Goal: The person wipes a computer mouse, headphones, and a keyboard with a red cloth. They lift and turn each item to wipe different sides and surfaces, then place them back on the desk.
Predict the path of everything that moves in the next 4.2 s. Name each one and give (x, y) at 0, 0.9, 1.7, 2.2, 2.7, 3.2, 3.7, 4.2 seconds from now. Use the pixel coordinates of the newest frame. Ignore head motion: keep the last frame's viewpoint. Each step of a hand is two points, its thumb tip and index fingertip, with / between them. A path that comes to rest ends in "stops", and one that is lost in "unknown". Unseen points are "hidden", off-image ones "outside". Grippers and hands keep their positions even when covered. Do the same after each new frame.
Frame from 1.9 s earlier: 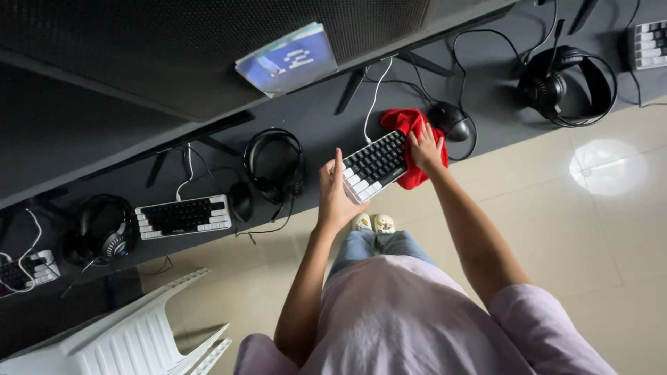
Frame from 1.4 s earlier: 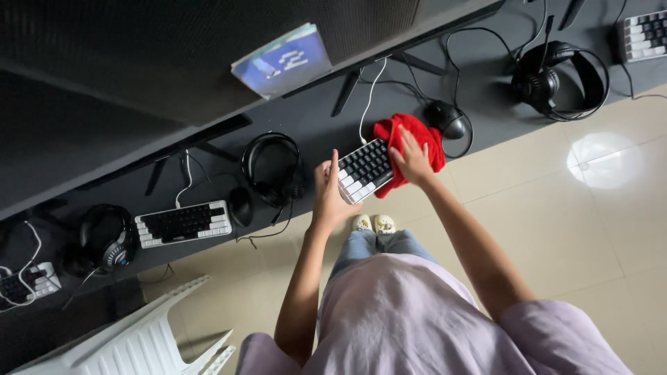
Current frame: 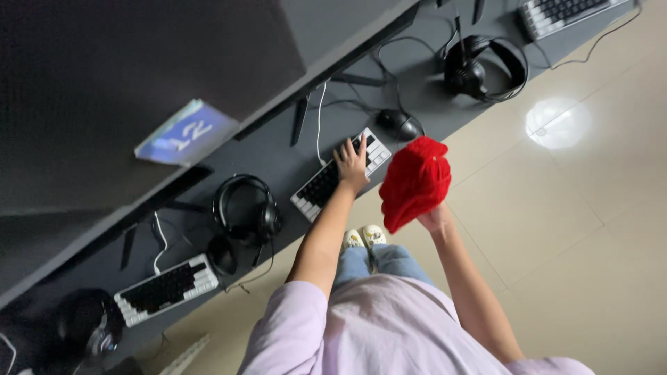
red cloth: (416, 182) (343, 161) (314, 182) (356, 177) (352, 164) (375, 188) (348, 160) (420, 146)
black and white keyboard: (340, 175) (335, 166) (337, 184) (329, 188) (319, 189) (324, 170) (321, 162) (339, 182)
left hand: (369, 179)/(362, 133) (361, 187)/(316, 148) (292, 189)/(295, 175) (321, 200)/(295, 174) (308, 213)/(275, 179) (331, 194)/(276, 162) (349, 176)/(289, 152) (376, 194)/(359, 146)
right hand: (431, 179)/(410, 165) (339, 156)/(334, 133) (311, 204)/(310, 169) (345, 170)/(344, 165) (342, 165)/(344, 142) (355, 177)/(349, 161) (335, 171)/(343, 136) (393, 152)/(386, 137)

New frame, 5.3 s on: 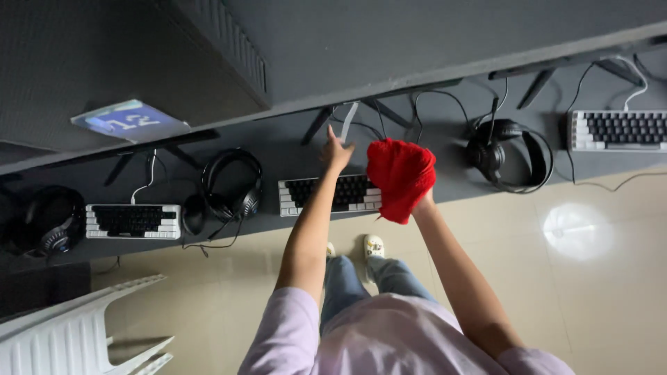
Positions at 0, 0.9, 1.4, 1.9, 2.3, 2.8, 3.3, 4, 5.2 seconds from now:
red cloth: (400, 177) (340, 121) (338, 154) (331, 172) (330, 166) (334, 173) (337, 161) (372, 151) (355, 134)
left hand: (356, 143)/(331, 124) (325, 162)/(324, 153) (315, 130)/(312, 127) (334, 111)/(332, 112) (314, 131)/(313, 128) (304, 117)/(302, 116) (277, 125)/(275, 125) (323, 102)/(314, 93) (343, 146)/(343, 139)
right hand: (421, 157)/(401, 148) (344, 99)/(336, 95) (337, 138)/(330, 136) (329, 158)/(322, 147) (329, 150)/(320, 140) (329, 156)/(327, 151) (343, 144)/(339, 135) (389, 131)/(374, 127) (354, 112)/(344, 105)

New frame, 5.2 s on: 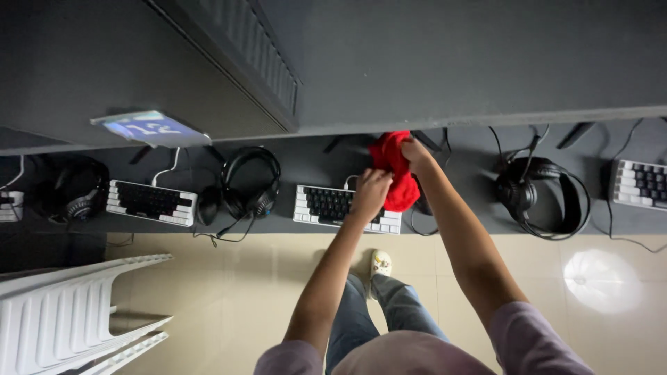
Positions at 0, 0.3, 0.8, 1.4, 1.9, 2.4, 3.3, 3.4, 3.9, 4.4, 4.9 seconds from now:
red cloth: (396, 167) (393, 169) (388, 170) (385, 181) (414, 171) (413, 168) (377, 168) (371, 176) (393, 176) (395, 171) (405, 185)
left hand: (390, 181)/(391, 174) (388, 187)/(390, 177) (371, 151)/(369, 150) (374, 136)/(374, 140) (357, 149)/(361, 149) (354, 150)/(353, 148) (355, 158)/(348, 152) (353, 157)/(347, 150) (342, 149)/(340, 147) (377, 160)/(379, 161) (393, 152)/(402, 157)
right hand: (399, 145)/(390, 136) (392, 123)/(388, 120) (392, 156)/(388, 152) (392, 183)/(386, 174) (425, 162)/(421, 154) (435, 151)/(424, 143) (387, 172)/(388, 156) (377, 179)/(375, 169) (398, 171)/(399, 166) (405, 168)/(396, 158) (415, 185)/(409, 173)

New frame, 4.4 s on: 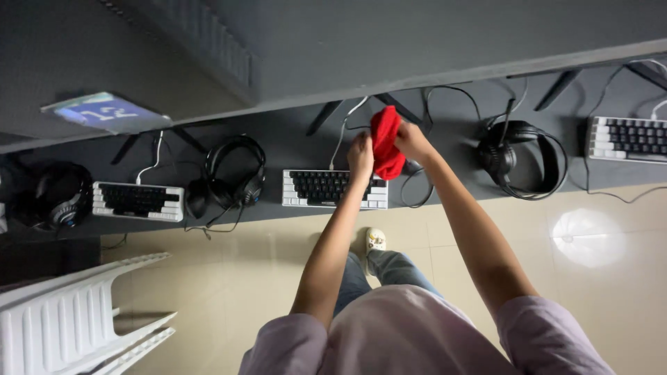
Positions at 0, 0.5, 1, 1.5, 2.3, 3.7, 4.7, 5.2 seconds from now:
red cloth: (386, 143) (397, 155) (409, 153) (445, 149) (413, 174) (417, 181) (491, 226) (482, 215)
black wired mouse: (412, 166) hidden hidden hidden hidden (415, 167) (385, 169) (377, 175)
left hand: (367, 134)/(369, 135) (383, 121)/(392, 126) (399, 132)/(402, 128) (396, 130)/(398, 128) (402, 137)/(403, 131) (396, 160)/(406, 149) (392, 167)/(376, 150) (379, 167)/(362, 153)
right hand: (395, 139)/(386, 130) (407, 155)/(400, 143) (423, 158)/(415, 140) (451, 157)/(454, 138) (420, 154)/(416, 151) (433, 163)/(425, 158) (518, 237)/(502, 211) (502, 217)/(480, 197)

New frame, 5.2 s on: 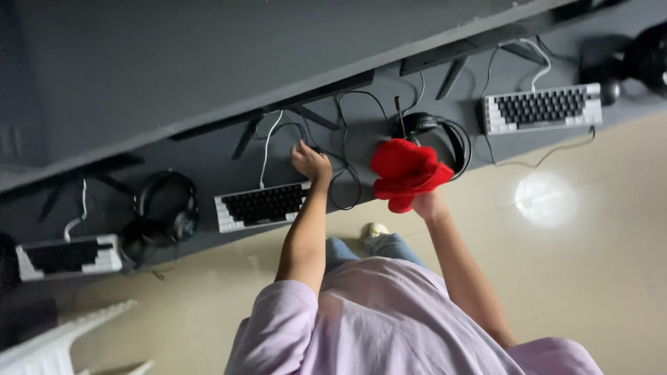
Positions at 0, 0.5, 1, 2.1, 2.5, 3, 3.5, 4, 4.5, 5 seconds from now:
red cloth: (409, 173) (373, 163) (311, 143) (343, 201) (340, 177) (342, 167) (338, 171) (351, 165) (367, 171) (344, 161)
black wired mouse: (308, 156) hidden hidden (259, 151) stops
left hand: (322, 151)/(301, 140) (319, 133)/(316, 128) (304, 155)/(304, 146) (261, 126)/(265, 126) (314, 155)/(329, 157) (269, 147)/(285, 138) (280, 149)/(302, 157) (326, 162)/(328, 152) (298, 148)/(306, 143) (315, 171)/(322, 170)
right hand: (424, 170)/(405, 156) (384, 144)/(366, 141) (294, 114)/(290, 120) (346, 195)/(337, 192) (340, 182)/(334, 180) (346, 173)/(338, 176) (343, 177)/(335, 169) (355, 171)/(351, 162) (376, 163)/(367, 154) (356, 149)/(348, 147)

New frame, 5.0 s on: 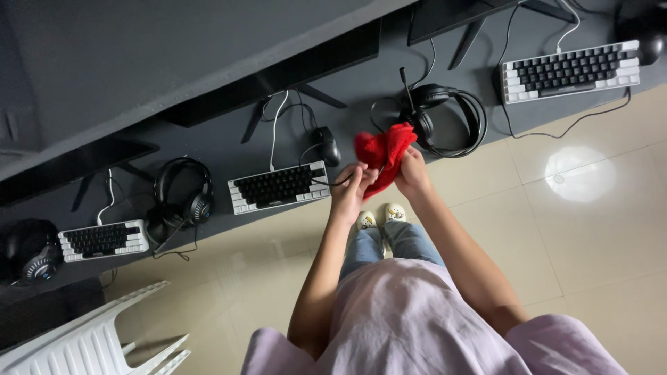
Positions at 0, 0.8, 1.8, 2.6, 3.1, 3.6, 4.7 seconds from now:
red cloth: (384, 156) (382, 163) (388, 158) (446, 192) (437, 205) (399, 184) (387, 179)
black headphones with microphone: (443, 120) (443, 120) (443, 120) (459, 135) (419, 126) (394, 148) (376, 169)
left hand: (357, 169)/(364, 167) (379, 171)/(368, 171) (349, 145)/(347, 153) (417, 160)/(430, 148) (397, 155)/(402, 144) (386, 135)/(378, 122) (365, 164)/(374, 150)
right hand: (395, 144)/(387, 142) (383, 155)/(376, 154) (403, 136)/(395, 132) (471, 187)/(441, 176) (450, 192)/(424, 189) (401, 177)/(390, 174) (384, 223)/(389, 160)

